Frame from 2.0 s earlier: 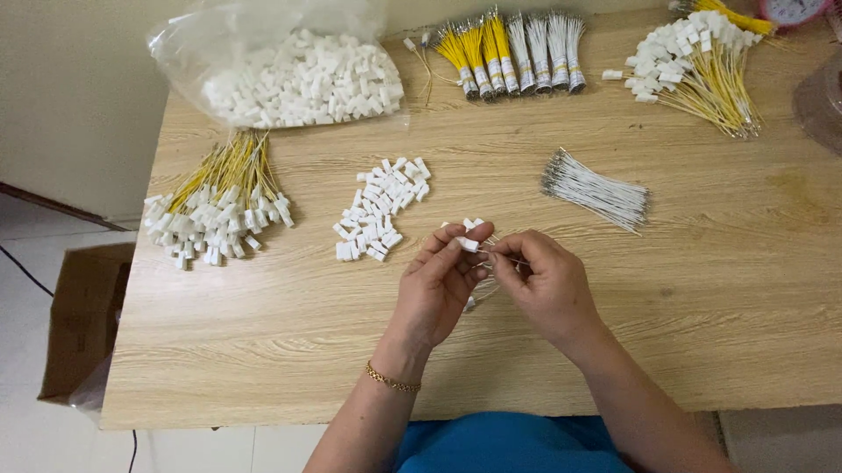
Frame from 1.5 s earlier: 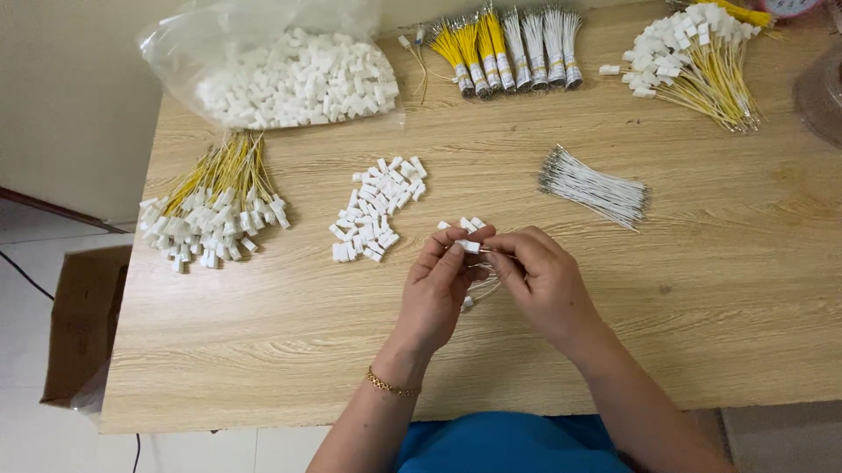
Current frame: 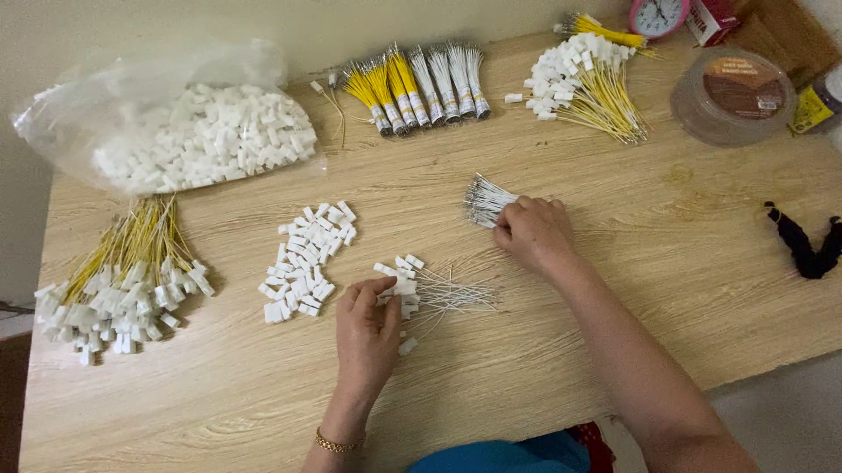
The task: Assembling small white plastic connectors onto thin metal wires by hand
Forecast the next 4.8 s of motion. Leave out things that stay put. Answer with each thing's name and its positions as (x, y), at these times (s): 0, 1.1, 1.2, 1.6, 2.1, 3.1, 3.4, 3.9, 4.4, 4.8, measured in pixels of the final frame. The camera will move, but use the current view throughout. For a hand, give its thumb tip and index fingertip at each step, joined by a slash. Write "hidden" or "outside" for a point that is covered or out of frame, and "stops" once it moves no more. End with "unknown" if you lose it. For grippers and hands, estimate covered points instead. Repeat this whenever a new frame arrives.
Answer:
bunch of thin white wires: (507, 210) (530, 167) (531, 162) (441, 266) (430, 301) (429, 282) (425, 291) (432, 293) stops
left hand: (394, 298)/(394, 282) (412, 299)/(417, 279) (409, 298)/(414, 278) (372, 292)/(367, 254) (352, 299)/(346, 287) (353, 300)/(353, 283) (393, 297)/(399, 291) (394, 297)/(400, 286) (376, 295)/(381, 279) (384, 298)/(387, 284)
right hand: (493, 229)/(504, 227) (522, 176)/(523, 188) (527, 172)/(518, 186) (447, 280)/(427, 276) (436, 309)/(426, 311) (421, 293)/(431, 310) (411, 296)/(415, 304) (412, 297)/(414, 299) (424, 295)/(424, 303) (417, 297)/(424, 301)

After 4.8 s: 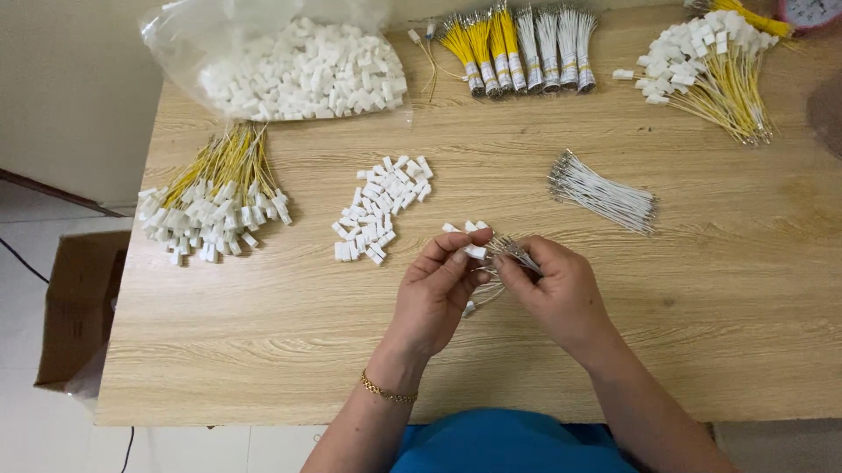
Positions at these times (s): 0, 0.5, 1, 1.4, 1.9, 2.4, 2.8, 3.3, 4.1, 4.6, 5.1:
bunch of thin white wires: (517, 255) (507, 257) (503, 256) (570, 215) (535, 240) (514, 251) (510, 256) (512, 261) (513, 263) (511, 270) (510, 270)
left hand: (462, 252)/(468, 239) (464, 250)/(470, 237) (474, 256)/(481, 242) (470, 260)/(476, 249) (374, 256)/(368, 247) (385, 256)/(386, 238) (476, 263)/(477, 254) (475, 261)/(476, 263) (456, 243)/(461, 258) (463, 246)/(461, 266) (476, 251)/(468, 266)
right hand: (498, 256)/(503, 262) (494, 265)/(495, 259) (493, 260)/(490, 259) (551, 213)/(537, 225) (510, 245)/(510, 246) (492, 258)/(493, 263) (492, 263)/(493, 266) (491, 268)/(493, 264) (493, 269)/(502, 268) (492, 273)/(493, 266) (498, 280)/(501, 275)

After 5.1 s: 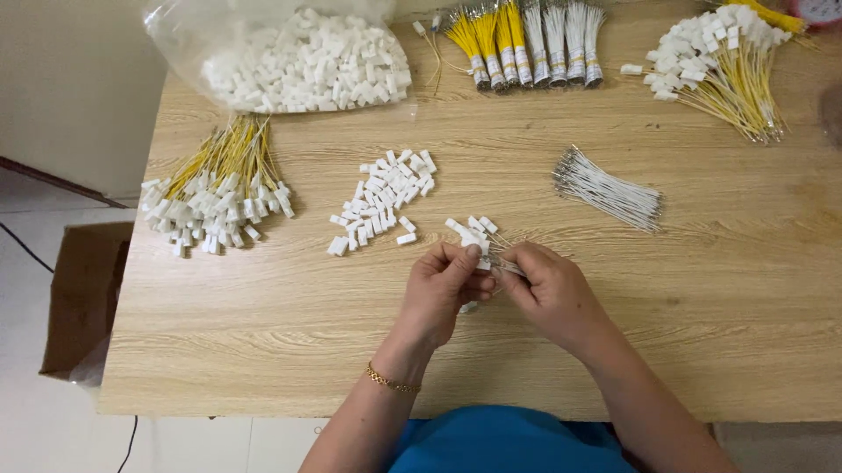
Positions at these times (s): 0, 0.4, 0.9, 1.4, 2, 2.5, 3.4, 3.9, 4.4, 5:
bunch of thin white wires: (512, 267) (616, 209) (547, 237) (533, 247) (525, 252) (521, 256) (566, 223) (550, 233) (539, 244) (533, 248)
small white plastic connector: (482, 263) (460, 264) hidden hidden hidden hidden hidden hidden hidden hidden
small white plastic connector: (407, 238) (407, 238) (436, 238) (468, 239) (474, 244) (484, 250) hidden hidden hidden hidden
small white plastic connector: hidden hidden hidden (406, 223) (406, 223) (406, 223) (406, 223) hidden hidden (486, 245)
left hand: (478, 247)/(470, 263) (487, 258)/(472, 254) (412, 240)/(411, 232) (459, 238)/(461, 227) (462, 244)/(458, 237) (472, 251)/(467, 244) (484, 257)/(487, 248) (419, 225)/(404, 208) (440, 229)/(445, 218) (483, 242)/(489, 245)
right hand: (499, 276)/(502, 272) (598, 205)/(583, 209) (527, 237)/(527, 243) (513, 253)/(509, 248) (512, 251)/(508, 261) (505, 255)/(507, 261) (559, 223)/(545, 229) (533, 232)/(531, 238) (518, 250)/(516, 251) (517, 248)/(512, 245)

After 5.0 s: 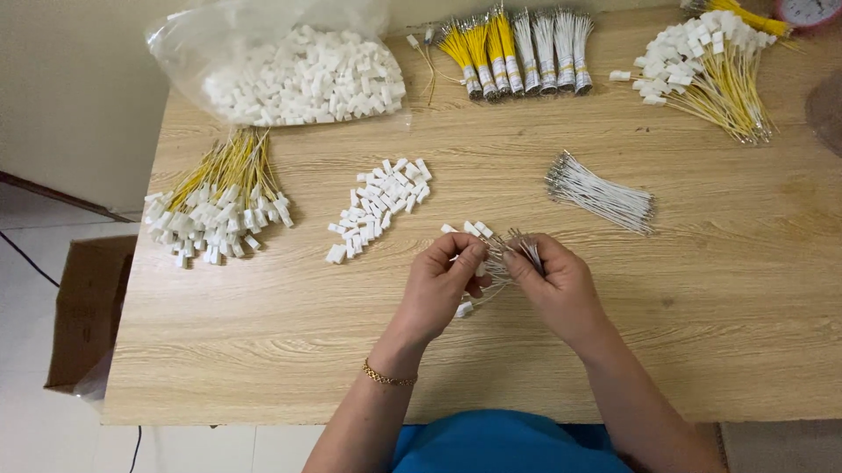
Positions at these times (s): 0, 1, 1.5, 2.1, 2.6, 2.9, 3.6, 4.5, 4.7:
bunch of thin white wires: (525, 251) (518, 256) (515, 258) (504, 248) (581, 214) (531, 240) (523, 263) (539, 303) (549, 282)
left hand: (477, 247)/(483, 250) (463, 238)/(467, 242) (471, 238)/(472, 246) (490, 241)/(478, 242) (373, 239)/(358, 224) (337, 262)/(334, 246) (363, 267)/(364, 245) (493, 300)/(495, 289) (477, 263)/(473, 246)
right hand: (509, 252)/(504, 249) (506, 263)/(509, 258) (503, 263)/(504, 258) (501, 252)/(501, 251) (577, 220)/(560, 225) (523, 241)/(519, 246) (504, 262)/(504, 260) (512, 306)/(529, 322) (528, 285)/(532, 285)

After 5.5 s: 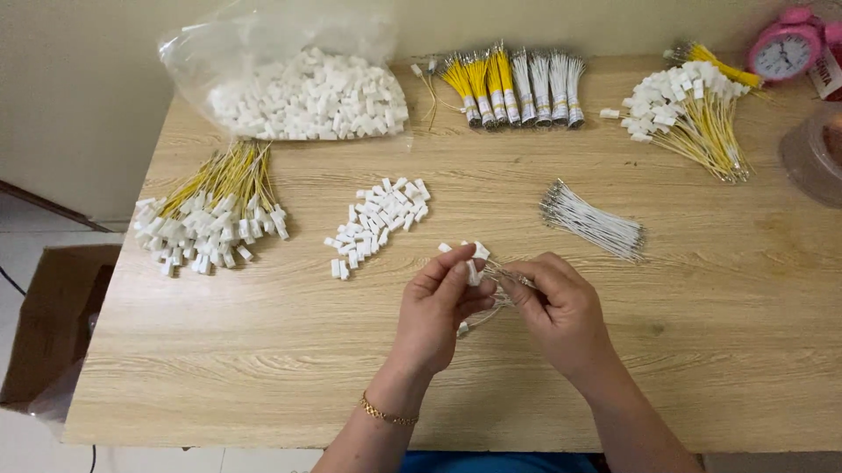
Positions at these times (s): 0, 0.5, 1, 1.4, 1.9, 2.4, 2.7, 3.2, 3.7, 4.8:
bunch of thin white wires: (518, 279) (517, 286) (517, 295) (509, 298) (506, 301) (614, 253) (541, 272) (527, 277) (529, 282) (510, 313)
small white plastic connector: (472, 272) (470, 277) (469, 290) (473, 295) (481, 299) hidden hidden hidden hidden hidden
left hand: (462, 267)/(472, 252) (459, 280)/(467, 268) (455, 288)/(467, 280) (459, 290)/(468, 287) (471, 295)/(475, 292) (427, 281)/(416, 264) (352, 275)/(335, 263) (345, 275)/(346, 273) (385, 285)/(392, 278) outside/(437, 424)
right hand: (506, 275)/(501, 271) (497, 288)/(499, 281) (503, 299)/(502, 290) (499, 306)/(492, 293) (497, 307)/(489, 298) (602, 258)/(597, 255) (532, 282)/(531, 263) (522, 283)/(516, 285) (526, 285)/(518, 306) (510, 323)/(505, 323)

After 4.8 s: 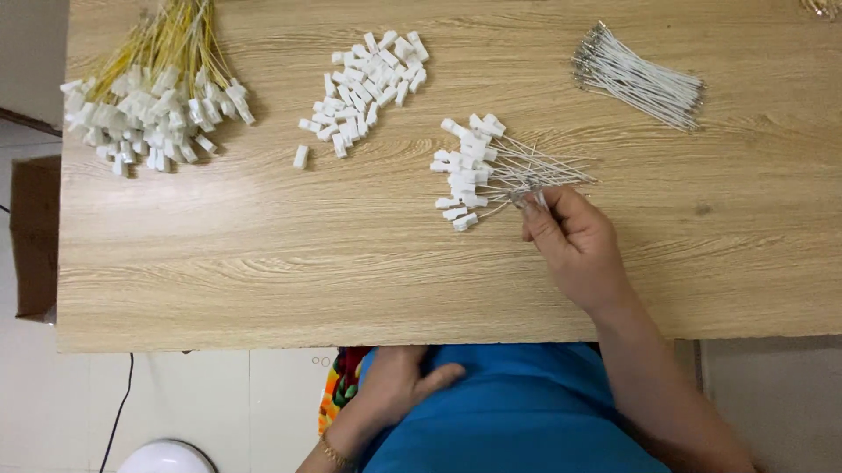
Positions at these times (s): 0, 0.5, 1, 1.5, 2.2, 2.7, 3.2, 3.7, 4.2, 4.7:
bunch of thin white wires: (531, 198) (538, 195) (555, 185) (565, 136) (522, 148) (553, 150) (538, 161) (533, 159) (545, 152) (537, 151)
left hand: (458, 368)/(446, 321) (474, 405)/(466, 358) unknown
right hand: (531, 210)/(525, 211) (533, 201)/(525, 205) (546, 197)/(538, 194) (557, 147)/(544, 171) (523, 156)/(514, 159) (532, 153)/(526, 142) (519, 166)/(514, 166) (516, 168)/(513, 175) (520, 158)/(521, 162) (512, 149)/(504, 163)

